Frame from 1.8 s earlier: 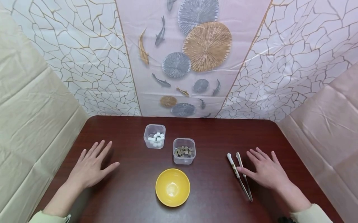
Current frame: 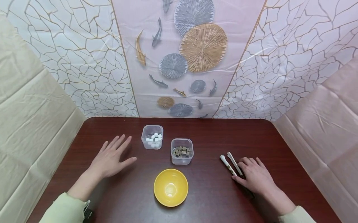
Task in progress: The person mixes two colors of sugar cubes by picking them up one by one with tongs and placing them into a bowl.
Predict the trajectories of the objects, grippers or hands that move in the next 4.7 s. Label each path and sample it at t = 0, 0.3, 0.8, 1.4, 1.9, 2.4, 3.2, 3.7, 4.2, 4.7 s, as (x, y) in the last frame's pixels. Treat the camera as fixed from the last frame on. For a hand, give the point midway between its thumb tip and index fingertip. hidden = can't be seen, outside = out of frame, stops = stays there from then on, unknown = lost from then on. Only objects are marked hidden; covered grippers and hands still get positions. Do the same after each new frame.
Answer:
white-tipped metal tongs: (235, 172) (235, 170) (234, 169) (234, 163) (232, 153) (230, 149) (227, 148) (225, 146) (220, 144) (216, 139)
right hand: (237, 171) (237, 171) (238, 171) (238, 166) (234, 156) (231, 151) (226, 150) (224, 149) (219, 147) (216, 142)

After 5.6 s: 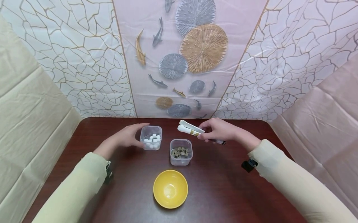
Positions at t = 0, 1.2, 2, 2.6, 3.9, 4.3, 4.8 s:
white-tipped metal tongs: (200, 133) (171, 127) (157, 133) (155, 134) stops
right hand: (202, 137) (178, 128) (164, 132) (160, 133) (159, 132) stops

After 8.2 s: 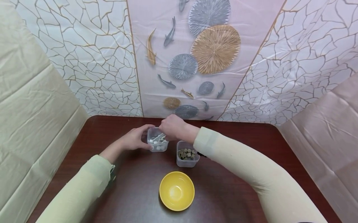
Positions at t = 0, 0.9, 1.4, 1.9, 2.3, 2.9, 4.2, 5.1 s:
white-tipped metal tongs: (162, 136) (161, 137) (168, 131) (178, 143) (185, 166) (187, 177) (170, 131) (162, 134)
white sugar cube: hidden (157, 141) (156, 138) (163, 151) (170, 175) (174, 186) (174, 192) (174, 192)
right hand: (170, 134) (167, 134) (177, 132) (187, 143) (196, 163) (198, 174) (178, 134) (168, 132)

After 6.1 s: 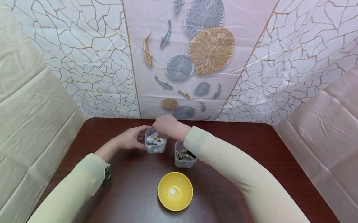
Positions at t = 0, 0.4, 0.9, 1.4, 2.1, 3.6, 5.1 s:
white-tipped metal tongs: (157, 136) (162, 133) (172, 136) (180, 152) (185, 176) (167, 134) (159, 138)
white sugar cube: (150, 139) (151, 138) (157, 141) (164, 158) (171, 183) (171, 189) (171, 189)
right hand: (162, 133) (169, 134) (180, 138) (191, 153) (196, 174) (176, 136) (163, 137)

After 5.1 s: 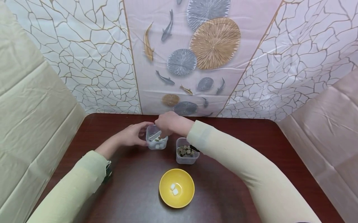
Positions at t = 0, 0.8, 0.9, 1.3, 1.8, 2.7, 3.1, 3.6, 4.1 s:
white-tipped metal tongs: (160, 134) (158, 136) (158, 136) (159, 133) (166, 127) (173, 131) (179, 143) (187, 162) (186, 173)
white sugar cube: hidden (154, 139) (154, 139) (153, 138) (152, 134) (157, 134) (162, 147) (171, 169) (173, 182)
right hand: (165, 133) (163, 133) (163, 133) (165, 130) (175, 130) (181, 135) (188, 145) (198, 164) (199, 173)

